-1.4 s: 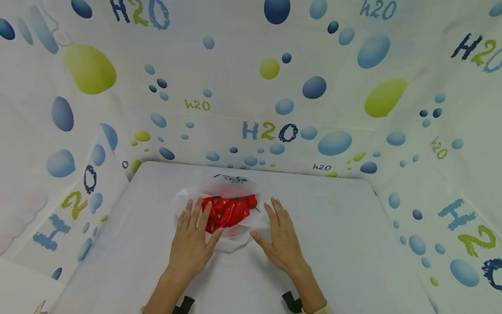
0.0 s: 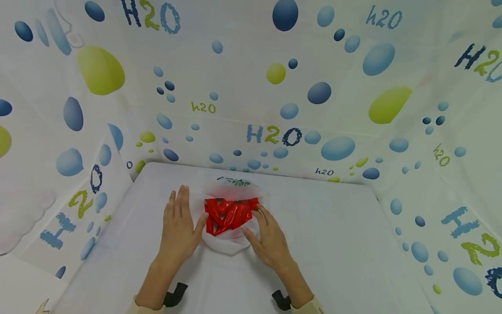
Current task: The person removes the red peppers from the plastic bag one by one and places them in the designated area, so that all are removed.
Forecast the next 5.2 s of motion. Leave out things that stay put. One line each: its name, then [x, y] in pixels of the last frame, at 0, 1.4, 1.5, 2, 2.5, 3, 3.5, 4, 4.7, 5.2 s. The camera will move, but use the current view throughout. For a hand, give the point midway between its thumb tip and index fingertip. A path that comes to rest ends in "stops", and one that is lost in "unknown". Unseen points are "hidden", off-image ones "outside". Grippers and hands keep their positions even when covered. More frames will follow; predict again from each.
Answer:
red pepper: [240, 215] [240, 215] [240, 215] [240, 215] [240, 215] [242, 212] [243, 212] [242, 214] [245, 212] [250, 207]
right hand: [242, 220] [238, 219] [238, 219] [239, 221] [237, 218] [233, 219] [233, 222] [235, 220] [239, 213] [245, 206]

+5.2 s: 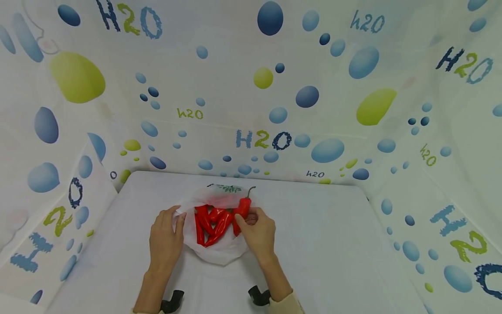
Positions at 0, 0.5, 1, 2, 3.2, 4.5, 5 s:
red pepper: [241, 215] [251, 211] [267, 209] [282, 208] [287, 209] stops
right hand: [236, 213] [246, 208] [261, 205] [276, 203] [282, 206] [285, 207] [288, 206]

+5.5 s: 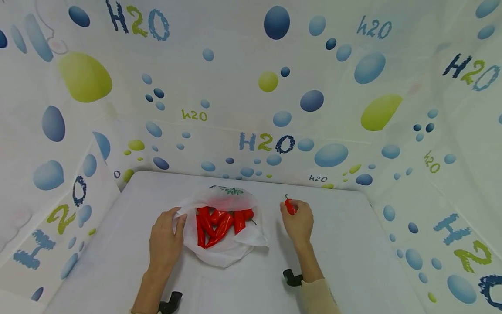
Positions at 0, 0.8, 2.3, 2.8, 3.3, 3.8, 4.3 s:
right hand: [281, 203] [257, 206] [221, 228] [222, 230] [221, 232] [219, 235] [217, 235]

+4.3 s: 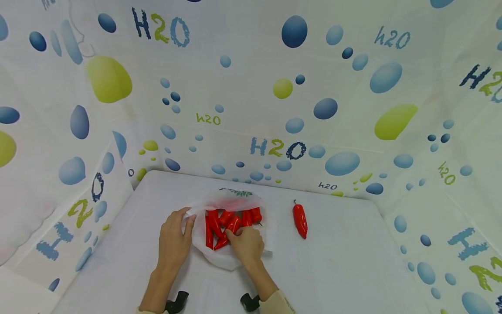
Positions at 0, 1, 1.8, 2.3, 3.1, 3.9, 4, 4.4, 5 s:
red pepper: [231, 229] [232, 228] [237, 225] [240, 226] [246, 224] [259, 221] [261, 220] [270, 218] [278, 216]
right hand: [226, 236] [229, 236] [233, 229] [236, 229] [242, 228] [255, 223] [256, 222] [265, 219] [273, 218]

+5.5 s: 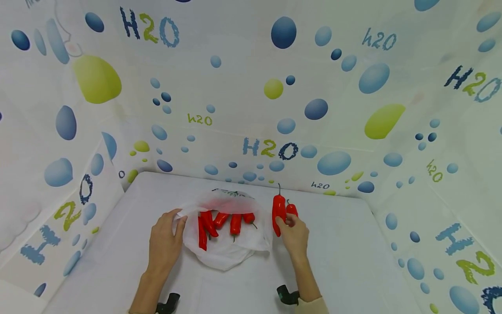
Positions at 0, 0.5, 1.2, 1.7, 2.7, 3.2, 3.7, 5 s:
red pepper: [278, 215] [286, 216] [296, 216] [300, 217] [306, 218] stops
right hand: [276, 216] [284, 218] [293, 219] [296, 220] [302, 221] [302, 222] [300, 223] [300, 216]

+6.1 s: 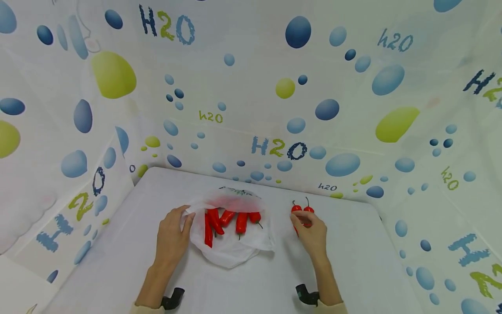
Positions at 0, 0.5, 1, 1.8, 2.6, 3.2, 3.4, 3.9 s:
right hand: [286, 214] [267, 216] [254, 218] [236, 224] [222, 228] [214, 229] stops

